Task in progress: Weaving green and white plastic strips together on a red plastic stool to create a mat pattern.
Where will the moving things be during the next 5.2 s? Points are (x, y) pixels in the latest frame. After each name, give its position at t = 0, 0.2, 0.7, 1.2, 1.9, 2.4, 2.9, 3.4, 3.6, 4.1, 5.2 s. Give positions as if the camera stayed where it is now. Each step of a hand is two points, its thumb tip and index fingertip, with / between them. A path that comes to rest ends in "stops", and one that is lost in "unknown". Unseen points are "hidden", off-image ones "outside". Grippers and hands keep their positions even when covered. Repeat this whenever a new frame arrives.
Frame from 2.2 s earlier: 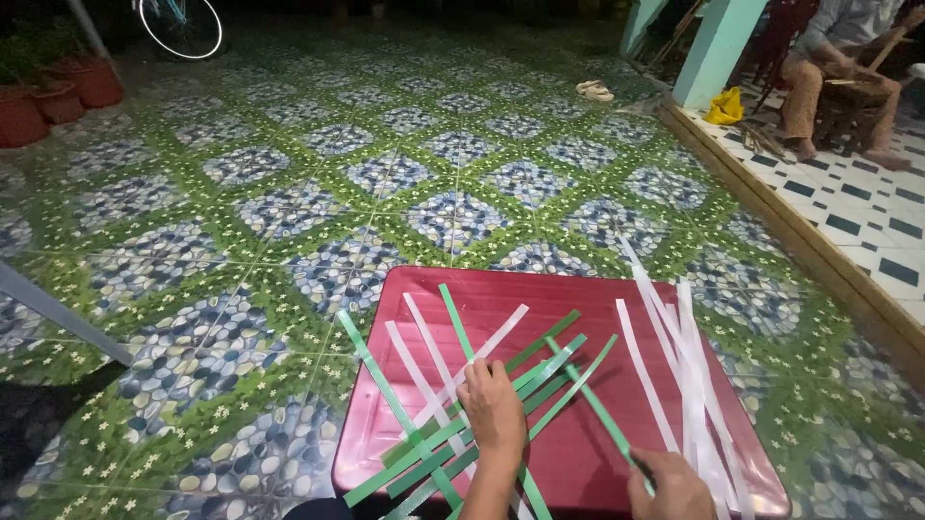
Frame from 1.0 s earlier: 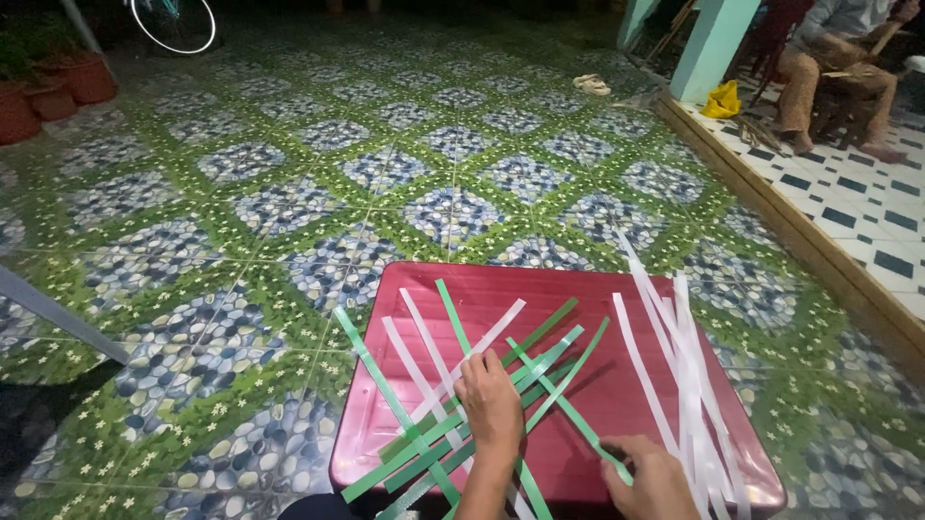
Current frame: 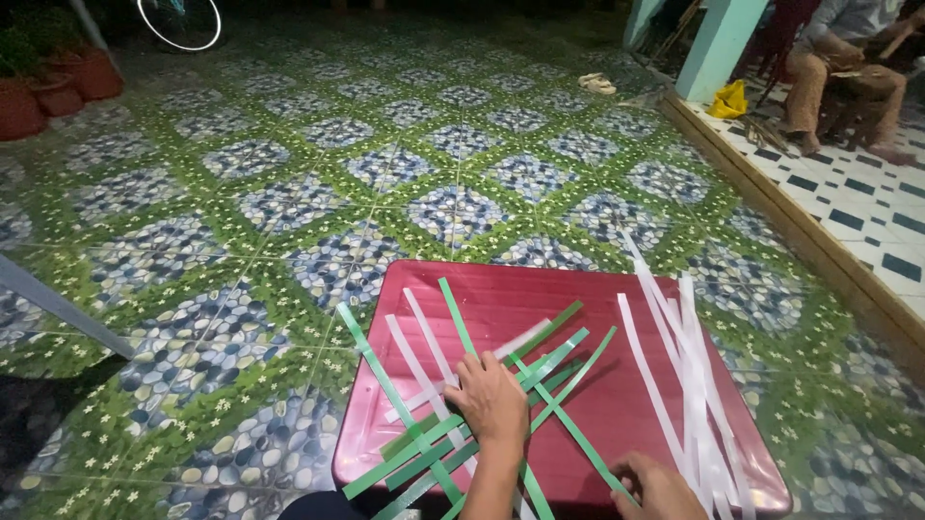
green plastic strip: (574, 430) (572, 436) (570, 437) (570, 438) (568, 428) (572, 436) (568, 431) (568, 429) (569, 432) (566, 413) (580, 414)
left hand: (498, 367)/(492, 370) (498, 365)/(492, 369) (495, 381)/(490, 369) (497, 379)/(490, 369) (499, 367)/(493, 370) (501, 376)/(491, 367) (499, 367)/(477, 366) (501, 368)/(486, 366) (500, 367)/(487, 367) (500, 368)/(488, 370) (497, 388)/(489, 366)
right hand: (619, 495)/(614, 477) (620, 511)/(615, 491) (617, 510)/(610, 487) (618, 507)/(615, 490) (605, 480)/(606, 470) (614, 502)/(616, 489) (515, 354)/(504, 328) (510, 361)/(526, 360) (521, 352)/(529, 362) (514, 347)/(526, 353) (644, 503)/(643, 464)

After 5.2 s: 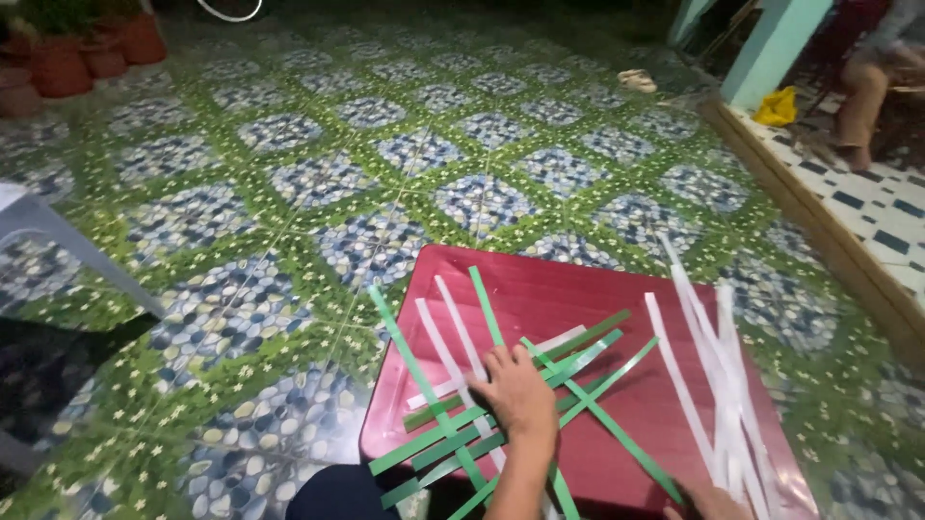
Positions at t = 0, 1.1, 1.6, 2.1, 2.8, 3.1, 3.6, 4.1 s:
green plastic strip: (603, 416) (533, 397) (536, 387) (525, 387) (516, 385) (520, 386) (575, 366) (590, 345)
woven green and white strip mat: (493, 409) (485, 410) (484, 410) (480, 413) (478, 410) (482, 411) (530, 396) (552, 378)
left hand: (527, 381)/(520, 359) (515, 386)/(505, 380) (515, 387)/(494, 367) (503, 393)/(499, 372) (495, 390)/(502, 381) (498, 391)/(485, 357) (423, 383)/(425, 366) (498, 425)/(475, 391)
right hand: (663, 512)/(664, 473) (565, 431)/(548, 424) (576, 444)/(562, 426) (572, 426)/(560, 436) (561, 422)/(543, 423) (532, 434)/(548, 392) (554, 445)/(566, 379) (569, 494)/(579, 412)

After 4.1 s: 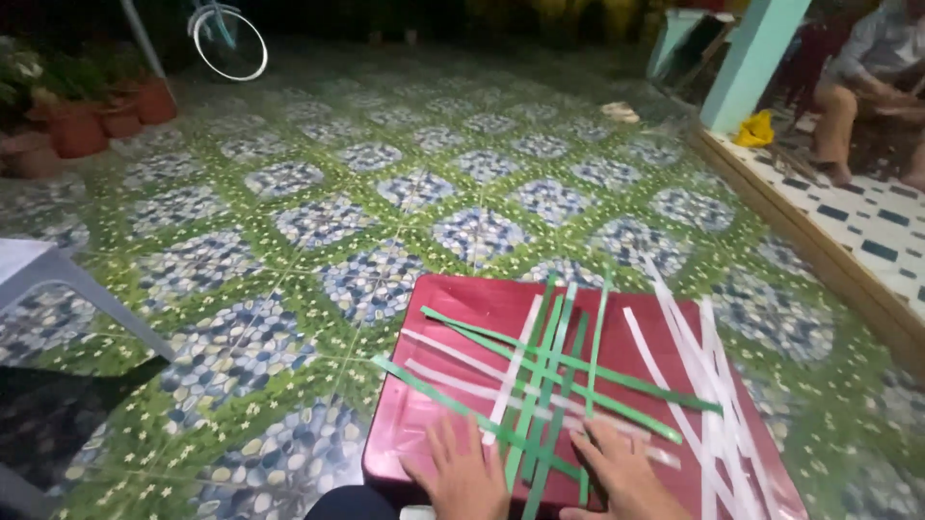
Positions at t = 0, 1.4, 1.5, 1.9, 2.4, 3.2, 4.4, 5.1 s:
green plastic strip: (575, 363) (556, 344) (554, 347) (549, 340) (547, 345) (534, 347) stops
left hand: (492, 445)/(468, 413) (548, 453)/(509, 416) (552, 452)/(513, 415) (552, 449)/(514, 417) (554, 463)/(527, 421) (577, 471)/(574, 428) (566, 478)/(570, 428) (562, 480)/(562, 421)
right hand: (565, 511)/(569, 428) (608, 507)/(594, 488) (516, 450)/(492, 424) (623, 499)/(612, 482) (615, 454)/(604, 444) (611, 470)/(603, 460) (587, 403)/(587, 391) (575, 412)/(573, 395)

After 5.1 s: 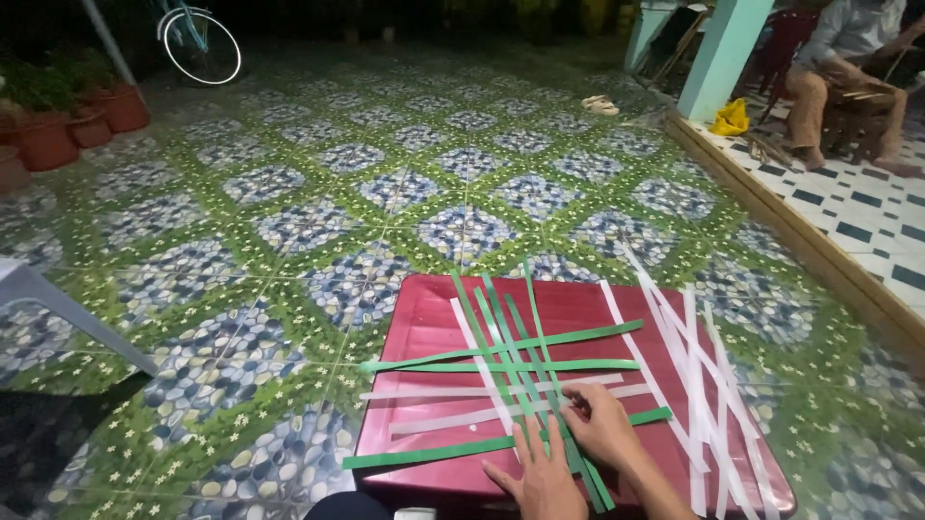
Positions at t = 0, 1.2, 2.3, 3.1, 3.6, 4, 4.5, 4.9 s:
green plastic strip: (509, 345) (509, 345) (509, 345) (515, 341) (517, 353) (520, 358) stops
left hand: (553, 476)/(551, 418) (475, 385)/(454, 369) (474, 389)/(466, 383) (471, 389)/(454, 361) (474, 393)/(463, 354) (480, 383)/(466, 358) (477, 386)/(462, 352) (475, 388)/(465, 365)
right hand: (563, 408)/(562, 391) (494, 388)/(484, 368) (508, 384)/(513, 373) (501, 366)/(512, 338) (504, 367)/(502, 357) (512, 360)/(508, 363) (550, 361)/(547, 340) (547, 363)/(544, 352)

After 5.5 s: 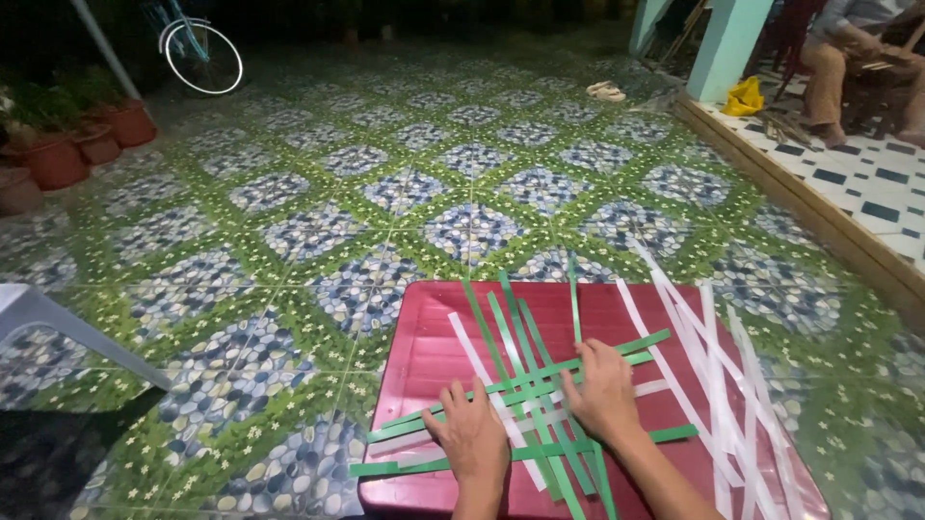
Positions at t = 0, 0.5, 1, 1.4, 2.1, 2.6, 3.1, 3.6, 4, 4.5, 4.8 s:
right hand: (562, 371)/(577, 347) (574, 390)/(572, 367) (563, 389)/(564, 360) (554, 400)/(560, 362) (551, 402)/(563, 370) (550, 401)/(561, 368) (601, 483)/(589, 371) (639, 464)/(595, 357) (621, 439)/(588, 361) (619, 431)/(592, 365) (618, 428)/(592, 363)

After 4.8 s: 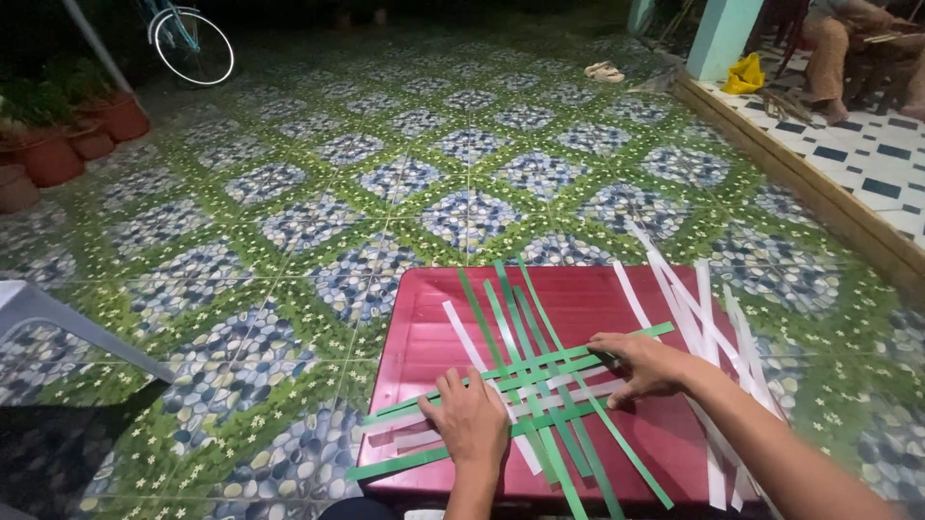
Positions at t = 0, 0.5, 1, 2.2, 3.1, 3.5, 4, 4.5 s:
white plastic strip: (662, 350) (662, 350) (662, 350) (662, 350) (662, 350) (683, 358) (760, 394) (736, 471)
left hand: (482, 386)/(472, 377) (482, 382)/(471, 366) (550, 387)/(534, 351) (532, 392)/(520, 363) (530, 389)/(499, 364) (530, 392)/(508, 367) (531, 393)/(510, 368) (603, 363)/(594, 334)
right hand: (611, 408)/(586, 345) (591, 423)/(586, 377) (579, 468)/(577, 446) (567, 383)/(574, 322) (661, 352)/(674, 329) (705, 371)/(691, 368) (768, 413)/(773, 396) (784, 518)/(766, 491)

